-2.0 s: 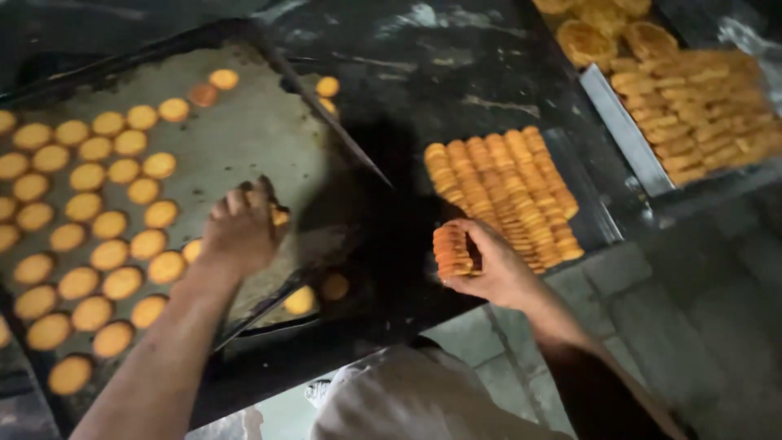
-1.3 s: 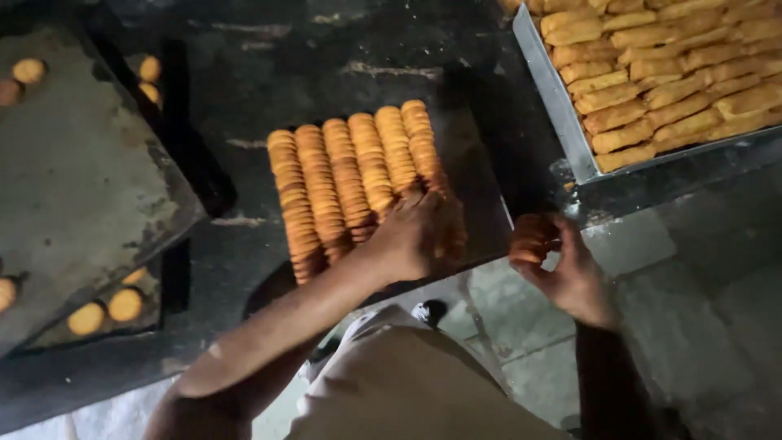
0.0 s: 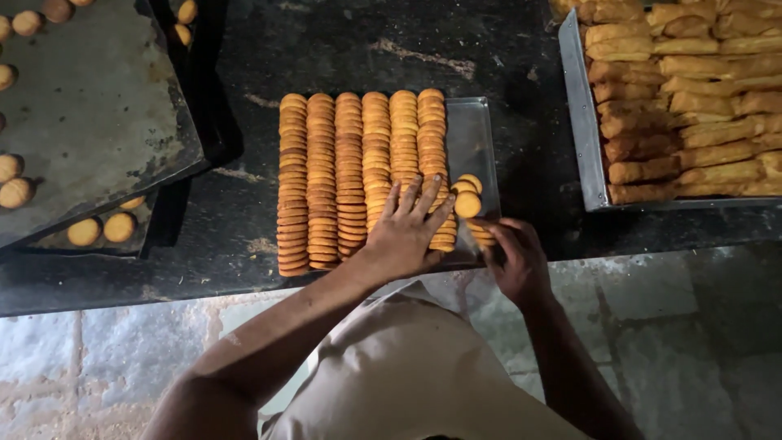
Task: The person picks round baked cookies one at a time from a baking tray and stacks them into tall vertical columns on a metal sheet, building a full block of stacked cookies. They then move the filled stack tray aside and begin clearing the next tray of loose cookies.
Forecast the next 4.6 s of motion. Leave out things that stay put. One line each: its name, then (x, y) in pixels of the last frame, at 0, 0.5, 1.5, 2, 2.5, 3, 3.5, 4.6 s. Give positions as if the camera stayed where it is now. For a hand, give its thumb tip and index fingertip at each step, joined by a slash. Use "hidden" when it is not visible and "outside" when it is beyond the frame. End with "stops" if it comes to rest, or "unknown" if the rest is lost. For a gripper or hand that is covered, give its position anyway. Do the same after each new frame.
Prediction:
stack of round golden cookies: (479, 229) (482, 249) (463, 199) (463, 199) (463, 199) (463, 199) (464, 196) (473, 241)
left hand: (442, 258)/(451, 195) (440, 257)/(450, 194) (433, 244)/(446, 197) (398, 247)/(425, 217) (417, 263)/(425, 228) (392, 251)/(381, 201) (348, 245)/(337, 201) (324, 240)/(317, 203)
right hand: (488, 246)/(492, 224) (493, 257)/(493, 238) (445, 270)/(453, 259) (447, 277)/(442, 261) (453, 268)/(453, 255) (468, 215)/(470, 188) (465, 215)/(466, 181) (481, 263)/(478, 231)

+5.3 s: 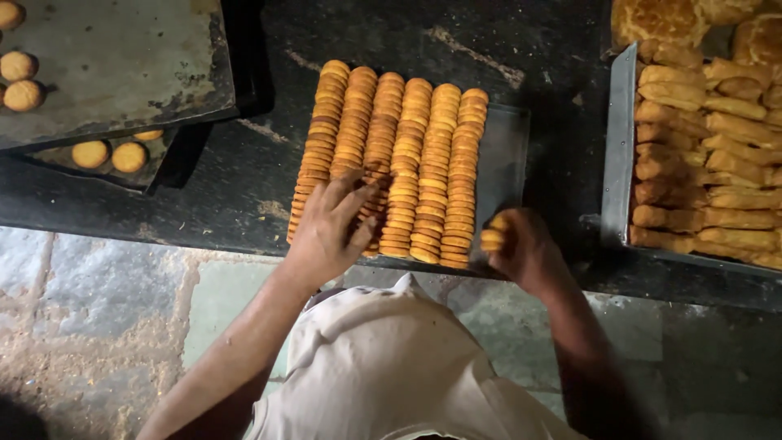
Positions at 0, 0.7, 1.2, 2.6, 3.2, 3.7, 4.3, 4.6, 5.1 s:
stack of round golden cookies: (495, 235) (500, 221) (508, 132) (520, 96) hidden hidden hidden hidden hidden
stack of round golden cookies: hidden hidden hidden hidden outside (51, 105) (28, 85) outside outside
left hand: (370, 225)/(373, 186) (488, 269)/(495, 214) (418, 227)/(418, 176) (216, 203)/(195, 164) (14, 141)/outside outside outside outside (32, 121)/(32, 97)
right hand: (490, 253)/(497, 224) (486, 237)/(508, 202) (504, 152)/(515, 116) (517, 110)/(527, 65) (127, 111)/(98, 91) (126, 125)/(98, 90) (96, 111)/(86, 75) (77, 139)/(56, 111) (69, 139)/(45, 94)

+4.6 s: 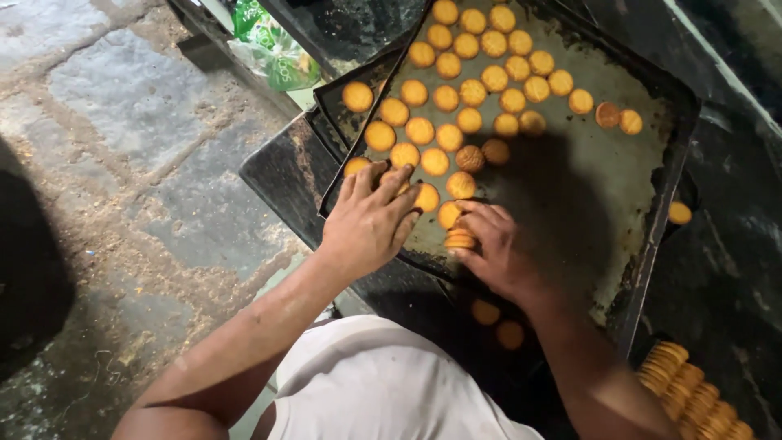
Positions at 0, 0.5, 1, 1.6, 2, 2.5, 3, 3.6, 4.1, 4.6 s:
stack of round golden cookies: (461, 238) (462, 237) (470, 208) (501, 188) (502, 180) (504, 169) (506, 170) (505, 169) (509, 170) (523, 152)
small stack of round golden cookies: hidden (435, 206) (440, 173) (468, 180) (472, 180) (458, 151) (464, 155) (466, 156) (469, 157) (503, 120)
left hand: (415, 219)/(417, 184) (425, 211)/(435, 190) (436, 183)/(443, 168) (462, 191)/(479, 167) (462, 191)/(479, 169) (456, 165)/(463, 140) (458, 169)/(469, 135) (461, 177)/(474, 142) (457, 179)/(481, 137) (489, 145)/(507, 118)
right hand: (455, 257)/(460, 229) (449, 254)/(458, 207) (452, 225)/(465, 184) (483, 210)/(499, 164) (483, 201)/(495, 157) (483, 193)/(495, 149) (483, 191)/(495, 143) (486, 188)/(502, 136) (489, 199)/(505, 144) (502, 177)/(532, 117)

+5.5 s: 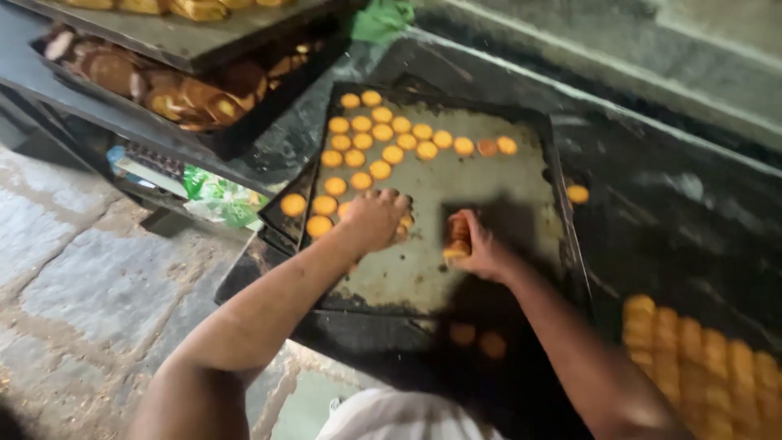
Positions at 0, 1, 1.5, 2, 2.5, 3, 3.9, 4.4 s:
stack of round golden cookies: (458, 237) outside outside outside outside outside outside outside
small stack of round golden cookies: (403, 224) (613, 314) outside outside (752, 434) (739, 405) (753, 380) (750, 374)
left hand: (407, 243)/(403, 205) (627, 338)/(620, 293) outside outside/(755, 430) (758, 438)/(763, 414) (754, 394)/(757, 378) (723, 405)/(744, 388) (727, 389)/(752, 379)
right hand: (448, 266)/(456, 217) outside outside outside outside outside outside outside

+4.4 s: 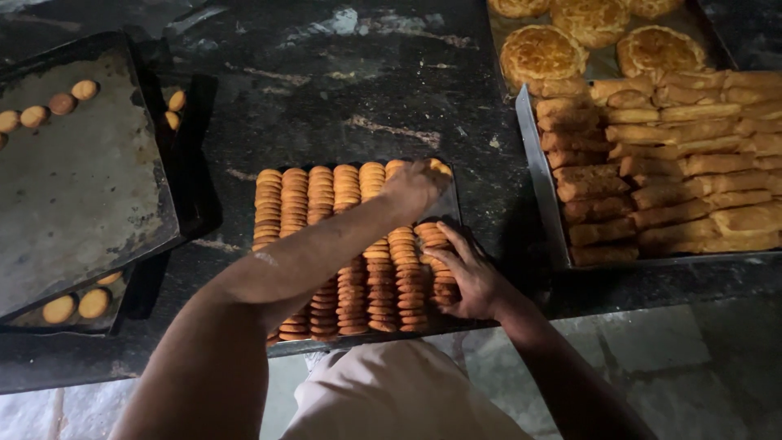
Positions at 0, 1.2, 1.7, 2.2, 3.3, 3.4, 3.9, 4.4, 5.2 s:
stack of round golden cookies: (439, 263) (440, 256) (436, 251) (431, 250) (435, 244) stops
small stack of round golden cookies: (437, 174) (431, 196) (436, 197) (436, 195) (430, 189) (429, 189) (427, 187) stops
left hand: (424, 198)/(443, 177) (425, 204)/(444, 183) (429, 207)/(447, 186) (429, 208)/(443, 185) (425, 203)/(436, 180) (424, 201)/(437, 176) (422, 201)/(435, 173) (421, 199)/(431, 172) (415, 198)/(423, 173)
right hand: (437, 304)/(428, 249) (433, 297)/(424, 240) (446, 295)/(417, 242) (449, 297)/(414, 241) (456, 286)/(416, 238) (455, 287)/(418, 237) (449, 281)/(420, 230) stops

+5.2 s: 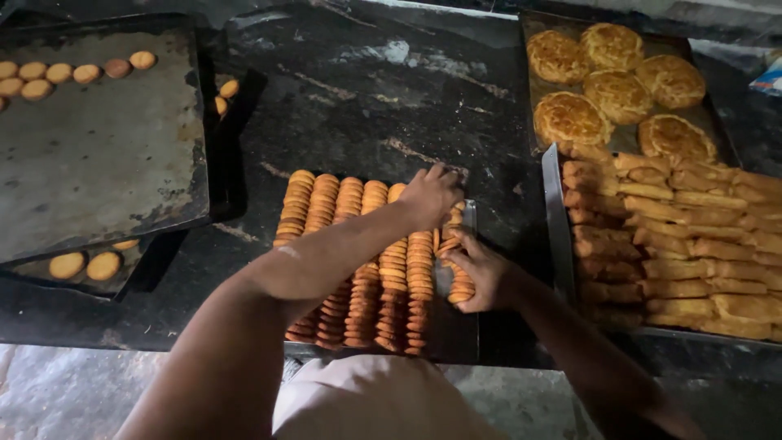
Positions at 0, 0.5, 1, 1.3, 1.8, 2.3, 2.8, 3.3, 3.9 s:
stack of round golden cookies: (458, 266) (459, 266) (459, 268) (459, 272) (469, 280) (454, 269) (454, 257) (448, 256) (455, 263)
left hand: (446, 221)/(457, 199) (446, 226)/(457, 215) (432, 241)/(447, 235) (437, 234)/(451, 239) (440, 241)/(447, 238) (447, 220)/(459, 212) (439, 262)/(454, 209) (440, 289)/(442, 226) (442, 286)/(436, 233)
right hand: (461, 304)/(444, 254) (462, 303)/(446, 253) (459, 306)/(446, 256) (458, 312)/(448, 259) (459, 319)/(455, 261) (448, 304)/(443, 251) (449, 293)/(452, 234) (445, 288)/(458, 241) (488, 236)/(486, 216)

